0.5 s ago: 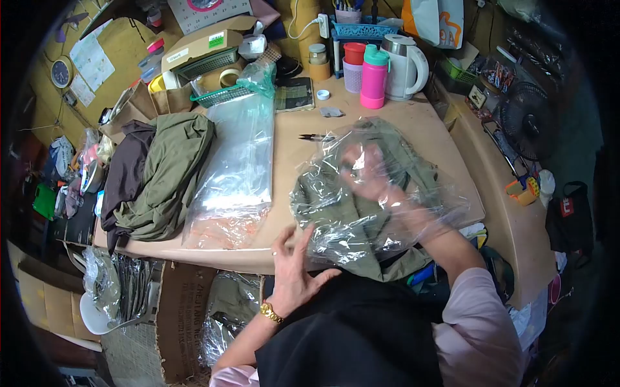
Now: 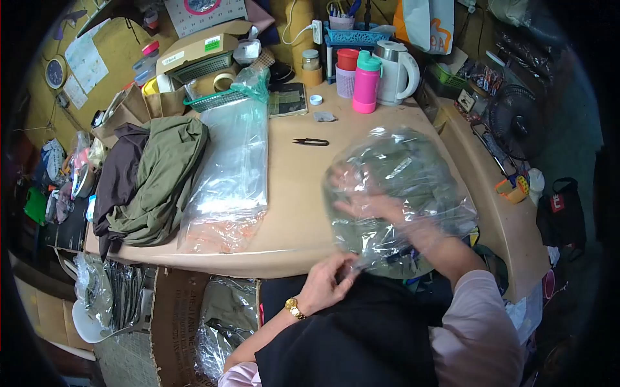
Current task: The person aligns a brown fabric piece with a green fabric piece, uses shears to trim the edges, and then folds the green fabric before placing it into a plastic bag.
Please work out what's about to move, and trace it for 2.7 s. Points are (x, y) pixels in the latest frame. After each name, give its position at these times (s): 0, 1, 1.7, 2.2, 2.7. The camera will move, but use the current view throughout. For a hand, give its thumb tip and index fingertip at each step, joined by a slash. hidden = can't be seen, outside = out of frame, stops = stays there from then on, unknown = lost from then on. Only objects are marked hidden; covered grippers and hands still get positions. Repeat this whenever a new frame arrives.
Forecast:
clear plastic bag: (399, 198) (362, 221) (362, 218) (376, 201) (371, 194)
folded olive green garment: (395, 198) (364, 218) (364, 217) (366, 200) (359, 184)
left hand: (353, 274)/(357, 258) (296, 235)/(271, 208) (291, 237)/(255, 212) (346, 286)/(307, 234) (377, 275)/(393, 248)
right hand: (339, 201)/(339, 171) (323, 224)/(316, 193) (340, 183)/(334, 164) (361, 154)/(361, 137) (299, 184)/(292, 159)

